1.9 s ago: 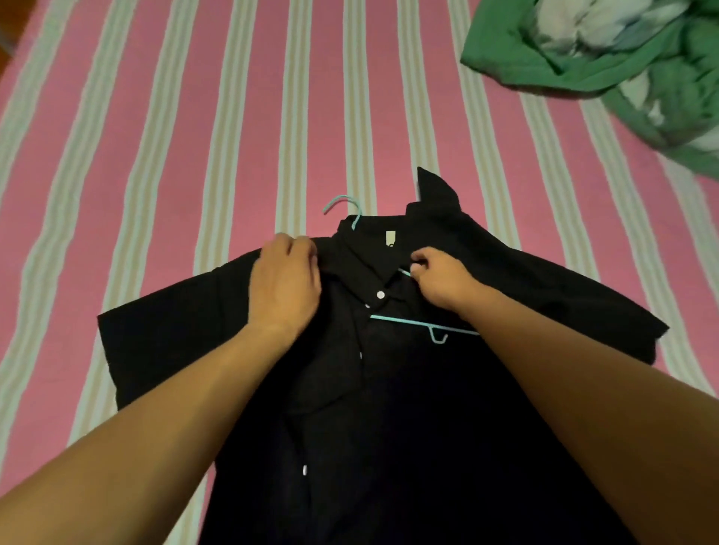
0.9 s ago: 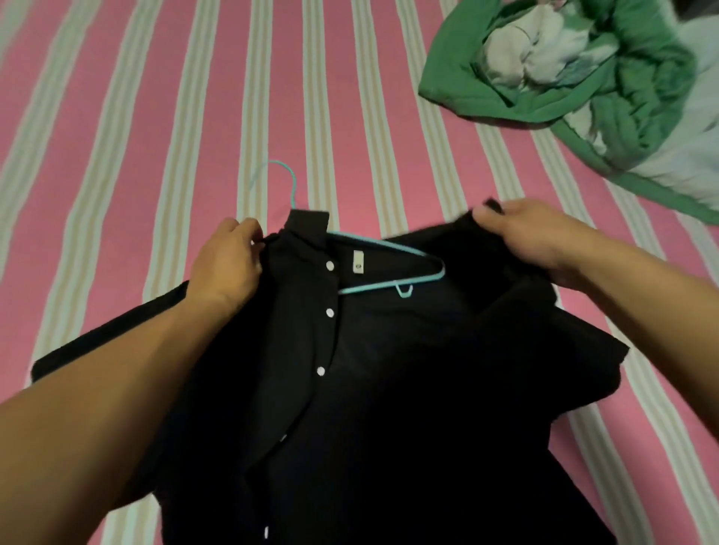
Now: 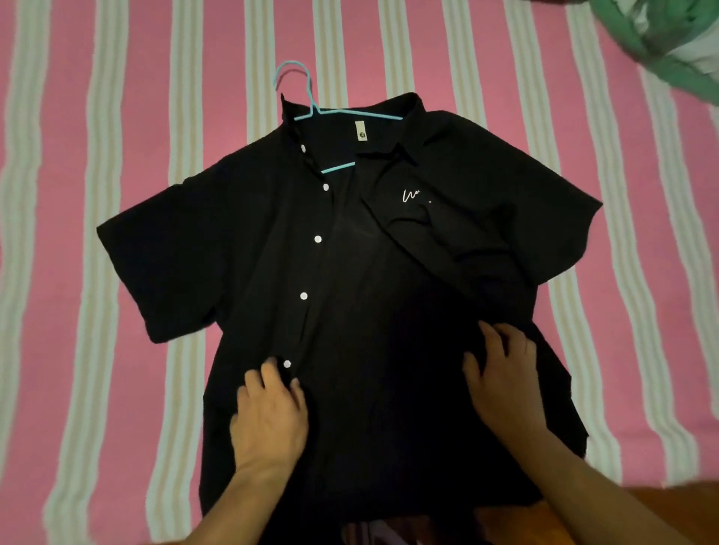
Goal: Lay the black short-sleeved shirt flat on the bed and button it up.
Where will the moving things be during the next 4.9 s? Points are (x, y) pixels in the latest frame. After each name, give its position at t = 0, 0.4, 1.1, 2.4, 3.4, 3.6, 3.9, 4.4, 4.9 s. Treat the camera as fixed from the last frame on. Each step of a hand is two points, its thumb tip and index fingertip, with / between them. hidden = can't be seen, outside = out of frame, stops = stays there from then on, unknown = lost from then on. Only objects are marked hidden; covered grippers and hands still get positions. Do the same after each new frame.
black short-sleeved shirt: (371, 309) (368, 313) (368, 321) (375, 312) (379, 301) (362, 317) (370, 318) (370, 318) (363, 364)
left hand: (298, 379)/(278, 364) (273, 432)/(257, 409) (302, 454)/(274, 438) (351, 326)/(356, 306) (132, 282)/(113, 282) (182, 292)/(152, 272) (334, 407)/(328, 398) (335, 418)/(327, 412) outside/(272, 542)
right hand: (468, 353)/(485, 326) (529, 367)/(543, 355) (520, 392)/(533, 359) (539, 256)/(584, 255) (402, 286)/(413, 245) (394, 358)/(402, 329) (392, 383)/(399, 385) (396, 399)/(409, 399) (444, 489)/(433, 479)

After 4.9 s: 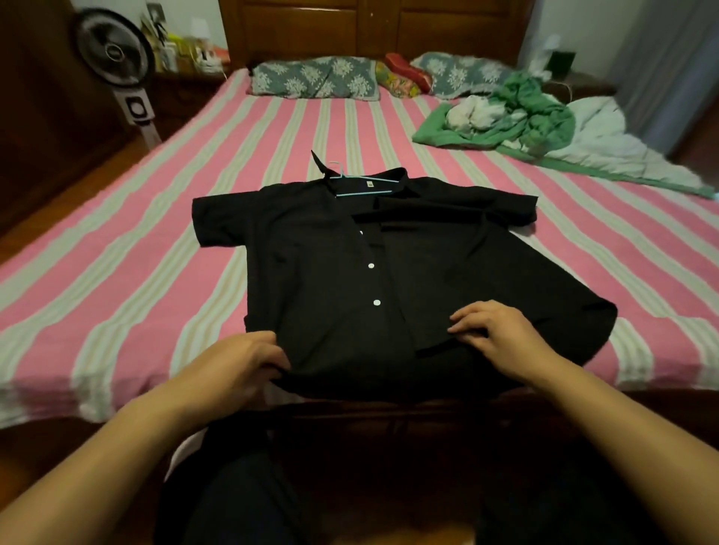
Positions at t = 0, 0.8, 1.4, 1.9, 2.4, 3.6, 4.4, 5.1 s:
left hand: (277, 379)/(286, 375) (370, 320)/(365, 320) (379, 298)/(380, 298) (371, 303)/(374, 303) (374, 302)/(376, 304) (374, 296)/(377, 298) (383, 292)/(383, 293) (382, 295)/(383, 295)
right hand: (458, 339)/(445, 330) (409, 316)/(418, 311) (414, 287)/(412, 286) (416, 295)/(419, 286) (396, 284)/(409, 293) (405, 285)/(410, 298) (395, 287)/(389, 290) (389, 293)/(387, 294)

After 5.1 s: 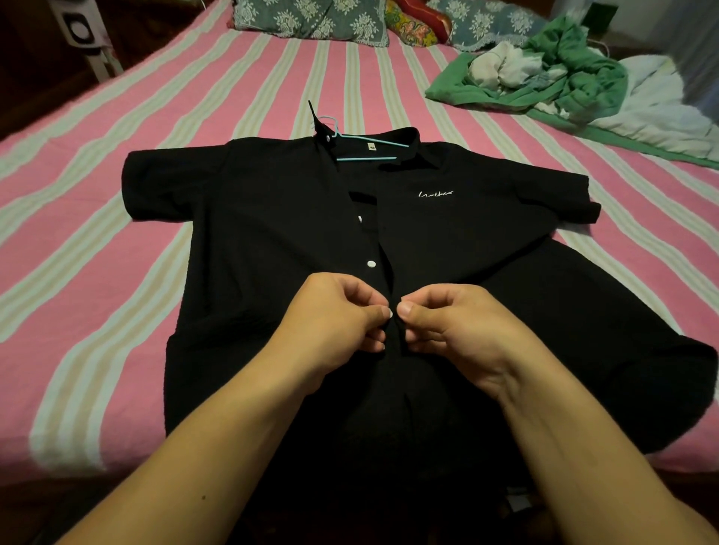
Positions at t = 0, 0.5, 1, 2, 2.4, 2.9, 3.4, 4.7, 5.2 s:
black short-sleeved shirt: (380, 275) (381, 274) (379, 274) (395, 284) (402, 299) (386, 325) (385, 291) stops
left hand: (385, 311)/(386, 313) (390, 295)/(391, 317) (379, 301)/(382, 298) (330, 510)/(376, 390) (163, 463)/(229, 424) (324, 427)/(351, 435) (386, 317)/(390, 298) (385, 307)/(390, 307) (386, 309)/(389, 315)
right hand: (395, 311)/(392, 313) (384, 319)/(385, 323) (390, 310)/(389, 306) (554, 411)/(521, 348) (579, 399)/(551, 397) (440, 379)/(460, 394) (402, 321)/(408, 326) (393, 310)/(402, 300) (396, 301)/(399, 298)

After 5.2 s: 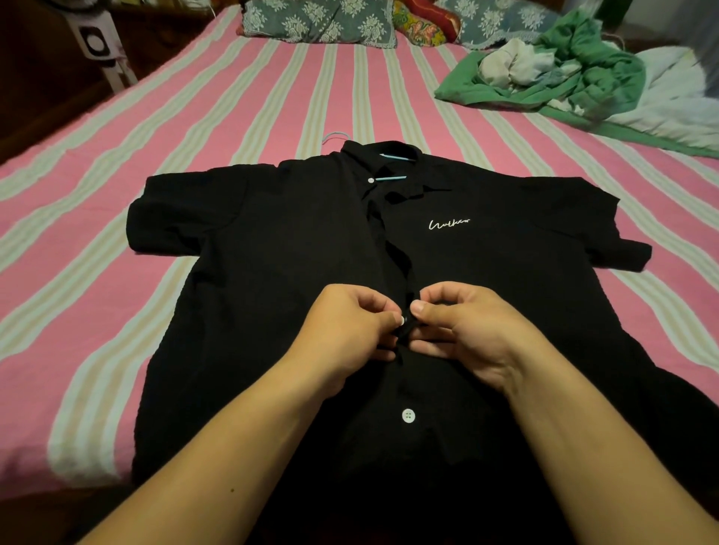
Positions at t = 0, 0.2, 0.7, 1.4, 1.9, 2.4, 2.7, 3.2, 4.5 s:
black short-sleeved shirt: (395, 298) (397, 298) (397, 297) (396, 299) (395, 303) (384, 277) (388, 263) (394, 259) (390, 265)
left hand: (397, 316)/(401, 322) (396, 316)/(399, 322) (393, 315)/(402, 320) (391, 311)/(386, 309) (392, 333)/(388, 331) (368, 172)/(385, 159) (358, 181)/(361, 180) (373, 214)/(381, 210) (383, 252)/(386, 251)
right hand: (407, 308)/(411, 304) (403, 310)/(408, 306) (405, 325)/(400, 311) (395, 324)/(400, 319) (407, 331)/(400, 338) (403, 200)/(395, 169) (433, 159)/(436, 161) (415, 212)/(416, 214) (393, 250)/(396, 241)

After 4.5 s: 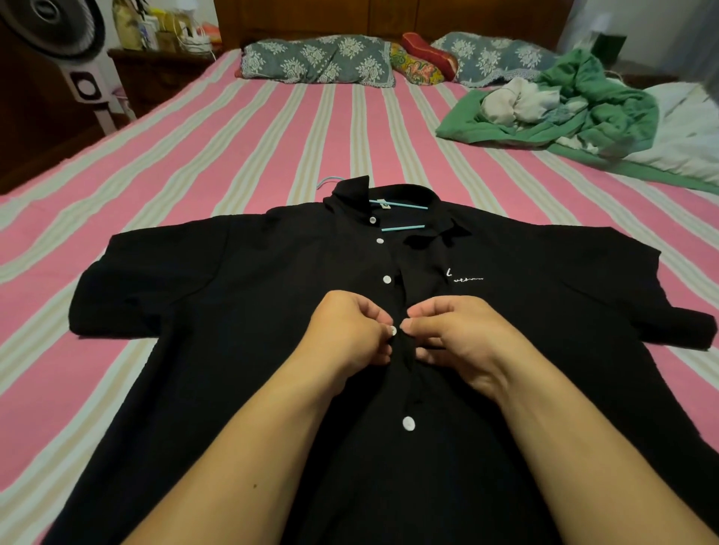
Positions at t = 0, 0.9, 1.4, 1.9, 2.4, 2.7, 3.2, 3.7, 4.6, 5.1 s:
black short-sleeved shirt: (395, 354) (392, 363) (394, 358) (391, 366) (394, 355) (397, 333) stops
left hand: (386, 331)/(390, 331) (381, 333)/(390, 337) (383, 327)/(383, 320) (380, 336)/(382, 339) (364, 303)/(378, 305) (374, 294)/(386, 285) (386, 297)/(390, 298) (388, 288)/(392, 286) (391, 286)/(394, 287) (386, 283)/(390, 282)
right hand: (399, 331)/(402, 319) (399, 341)/(390, 331) (395, 336)/(398, 328) (401, 339)/(389, 344) (375, 299)/(399, 290) (407, 289)/(410, 297) (414, 297)/(428, 293) (397, 284)/(411, 272) (409, 296)/(399, 280) (406, 294)/(398, 280)

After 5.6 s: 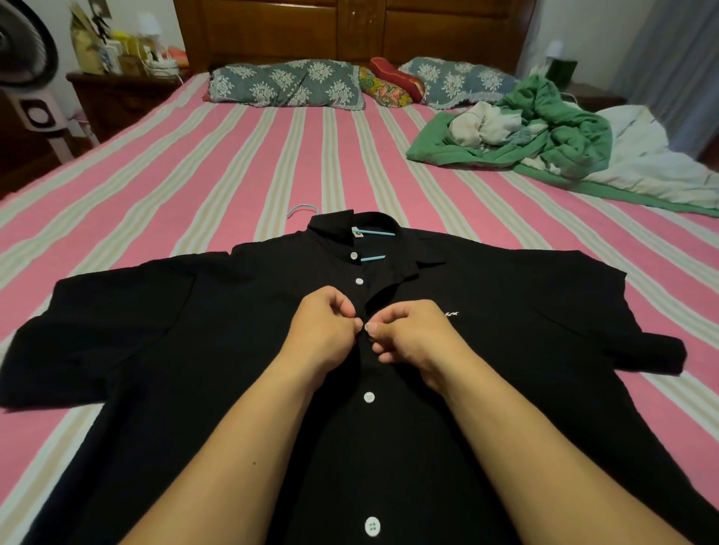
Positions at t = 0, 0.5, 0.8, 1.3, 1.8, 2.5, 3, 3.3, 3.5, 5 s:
black short-sleeved shirt: (368, 376) (368, 375) (374, 371) (366, 363) (359, 338) (363, 327) stops
left hand: (355, 323)/(350, 317) (355, 326)/(346, 328) (352, 324)/(346, 326) (352, 322)/(367, 325) (343, 295)/(362, 291) (354, 278)/(356, 276) (357, 275)/(359, 271) (357, 274)/(362, 274) (356, 273)/(359, 272) (358, 286)/(358, 275)
right hand: (370, 328)/(368, 333) (454, 275)/(441, 264) (409, 271)/(413, 270) (417, 260)/(408, 247) (358, 265)/(362, 256) (377, 278)/(367, 265) (371, 269)/(368, 259) (363, 273)/(363, 258) (377, 274)/(366, 257) (386, 273)/(362, 261)

